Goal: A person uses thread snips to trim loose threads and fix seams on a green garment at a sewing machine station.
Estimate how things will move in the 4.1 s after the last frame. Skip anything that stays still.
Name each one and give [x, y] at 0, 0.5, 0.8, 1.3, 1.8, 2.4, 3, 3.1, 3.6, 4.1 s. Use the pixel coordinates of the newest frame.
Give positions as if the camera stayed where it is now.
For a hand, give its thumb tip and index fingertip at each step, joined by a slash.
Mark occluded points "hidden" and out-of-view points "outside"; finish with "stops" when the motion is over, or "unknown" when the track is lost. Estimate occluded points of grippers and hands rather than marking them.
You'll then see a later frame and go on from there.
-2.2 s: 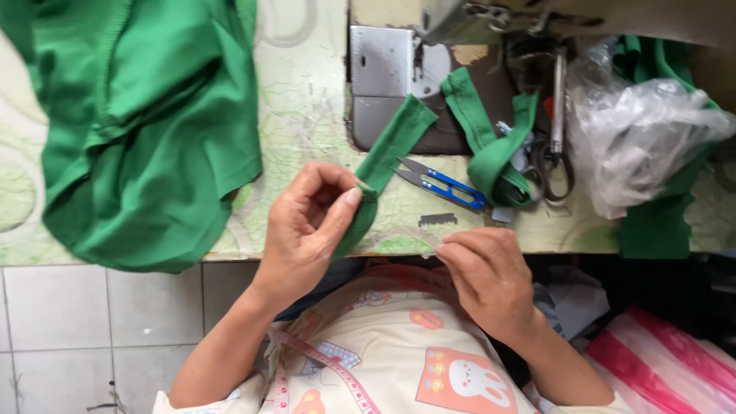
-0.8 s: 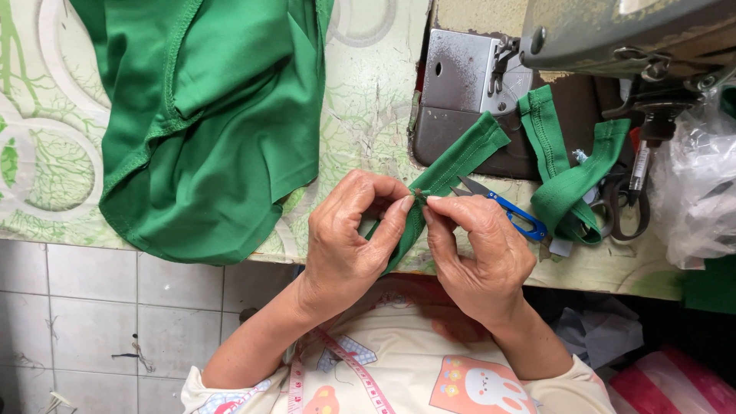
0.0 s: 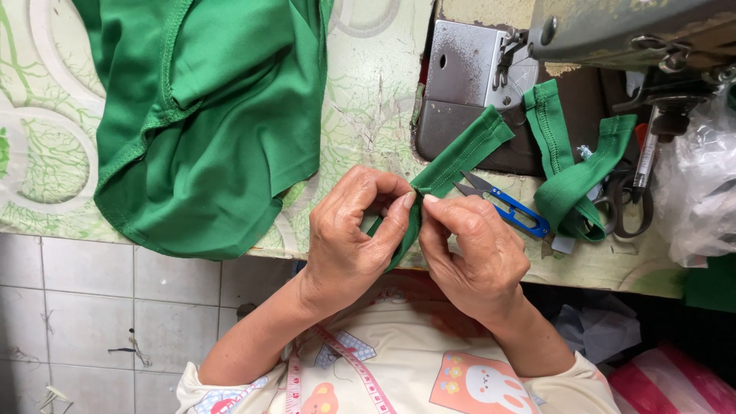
green fabric strip: [423, 190] [423, 193] [424, 193] [423, 190] [422, 195] [426, 205] [423, 203] [424, 202] [428, 201] [431, 193]
small razor blade piece: hidden hidden hidden hidden hidden [436, 197] [441, 186] [442, 184] [447, 175] [473, 194]
left hand: [409, 189]/[409, 195] [408, 190]/[410, 197] [411, 193]/[410, 198] [411, 198]/[415, 202] [408, 195]/[408, 201] [416, 217]/[416, 217] [417, 217]/[411, 215] [416, 216]/[412, 215] [416, 205]/[413, 212] [416, 197]/[410, 208]
right hand: [427, 200]/[423, 204] [438, 201]/[441, 203] [430, 203]/[435, 205] [430, 200]/[426, 204] [432, 211]/[435, 210] [442, 217]/[436, 221] [440, 212]/[442, 220] [442, 211]/[442, 216] [453, 194]/[436, 193] [476, 213]/[464, 210]

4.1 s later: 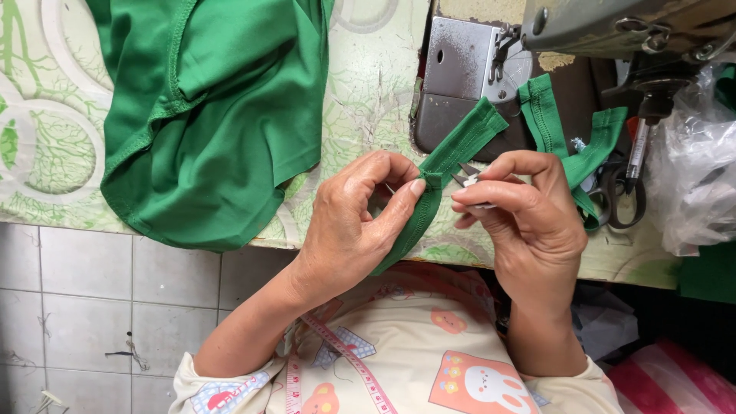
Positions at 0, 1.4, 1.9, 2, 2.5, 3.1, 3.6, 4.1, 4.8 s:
small razor blade piece: [471, 181] hidden hidden hidden [464, 192] [440, 183] [448, 175] [449, 181] [477, 208]
left hand: [416, 183]/[410, 194] [427, 180]/[420, 187] [422, 182]/[413, 195] [422, 185]/[416, 195] [423, 191]/[420, 198] [426, 200]/[426, 200] [425, 198]/[422, 197] [431, 195]/[421, 199] [431, 199]/[430, 196]
right hand: [474, 197]/[462, 195] [449, 191]/[449, 188] [445, 194]/[447, 197] [445, 190]/[447, 194] [457, 192]/[450, 179] [450, 189]/[448, 197] [448, 184]/[449, 194] [447, 197]/[449, 203] [450, 194]/[452, 200]

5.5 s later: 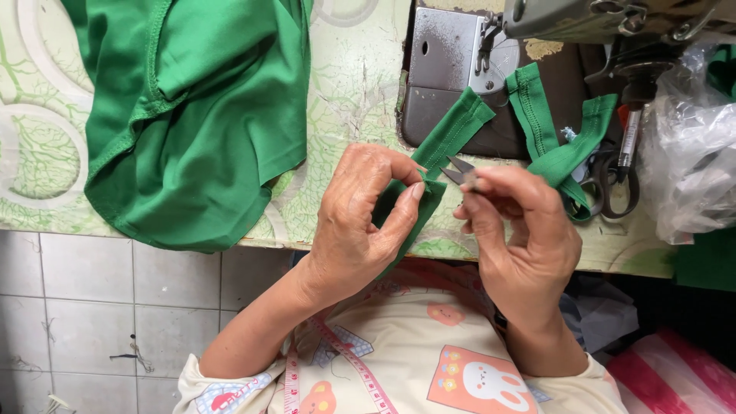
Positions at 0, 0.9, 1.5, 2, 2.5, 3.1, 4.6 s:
green fabric strip: [425, 176] [422, 169] [423, 170] [423, 173] [420, 180] [415, 182] [351, 218]
small razor blade piece: [469, 184] [435, 186] hidden hidden hidden hidden hidden
left hand: [413, 182]/[412, 190] [415, 179]/[413, 183] [411, 180]/[411, 185] [409, 185]/[410, 189] [414, 195]/[415, 195] [411, 199]/[411, 196] [250, 268]/[237, 280]
right hand: [475, 196]/[487, 176] [446, 193]/[449, 192] [438, 195]/[439, 194] [433, 198]/[434, 197] [440, 193]/[435, 191] [434, 194]/[435, 194] [274, 310]/[253, 237]

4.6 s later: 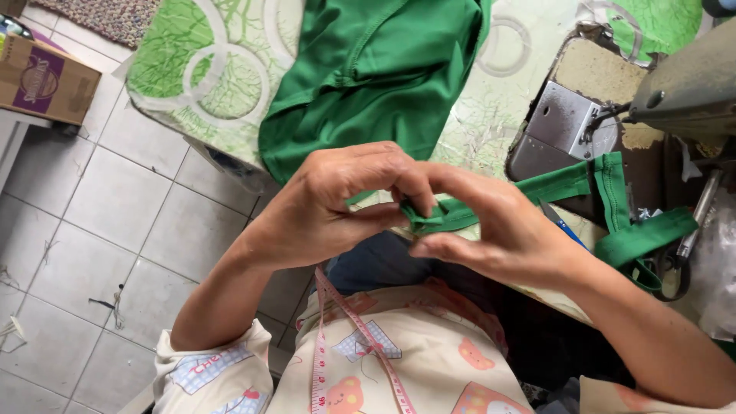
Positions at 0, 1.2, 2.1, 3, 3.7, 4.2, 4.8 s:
green fabric strip: [520, 193] [438, 205] [416, 176] [401, 215] [391, 216] [415, 217] [417, 218]
left hand: [416, 210]/[424, 209] [298, 213]/[286, 204] [287, 216]/[287, 220] [285, 193]/[294, 195] [298, 185]/[296, 171] [298, 184]/[308, 172] [303, 194]/[311, 183]
right hand: [416, 252]/[404, 195] [399, 168]/[397, 151] [400, 172]/[390, 149] [370, 213]/[351, 217] [364, 206]/[364, 201] [385, 182]/[386, 180] [381, 178]/[383, 177]

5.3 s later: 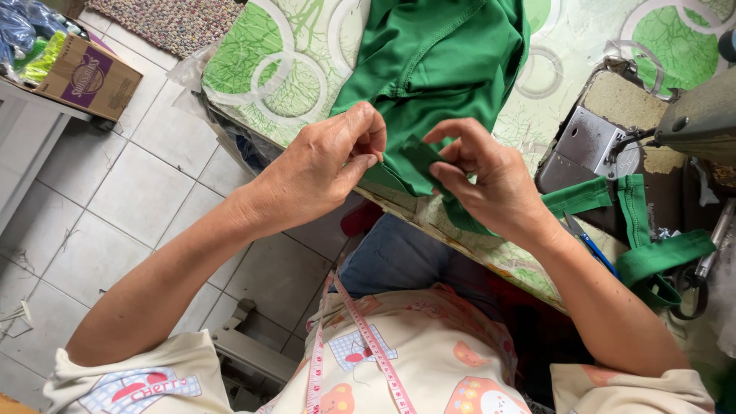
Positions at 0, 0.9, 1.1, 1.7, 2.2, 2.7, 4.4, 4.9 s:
green fabric strip: [460, 215] [462, 213] [462, 212] [478, 198] [502, 202] [470, 186] outside outside
green shirt: [435, 90] [436, 77] [436, 76] [441, 78] [442, 57] [440, 42] outside outside
left hand: [371, 155]/[380, 149] [400, 129]/[404, 140] [404, 130]/[407, 138] [401, 144]/[397, 94] [417, 82]/[418, 76] [410, 75]/[409, 69] outside unknown
right hand: [436, 167]/[429, 138] [414, 151]/[407, 151] [416, 149]/[413, 150] [443, 125]/[439, 126] [481, 95]/[493, 53] [408, 103]/[417, 72] [467, 91]/[459, 76] [537, 16]/outside

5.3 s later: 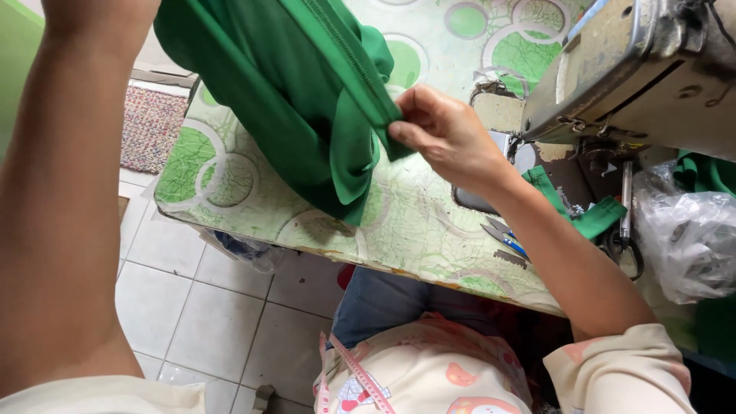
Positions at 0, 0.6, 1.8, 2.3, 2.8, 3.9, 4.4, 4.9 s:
green fabric strip: [333, 52] [302, 72] [291, 72] [300, 64] [296, 56] [337, 149] [341, 148] [347, 152]
green shirt: [293, 86] [284, 84] [277, 95] [280, 98] [278, 100] [328, 158] stops
right hand: [389, 131]/[383, 121] [395, 139]/[384, 128] [349, 171]/[355, 160] [386, 155]/[388, 147] [445, 149]/[451, 135] [466, 181]/[471, 179] [469, 187]/[470, 182] [482, 184]/[479, 178]

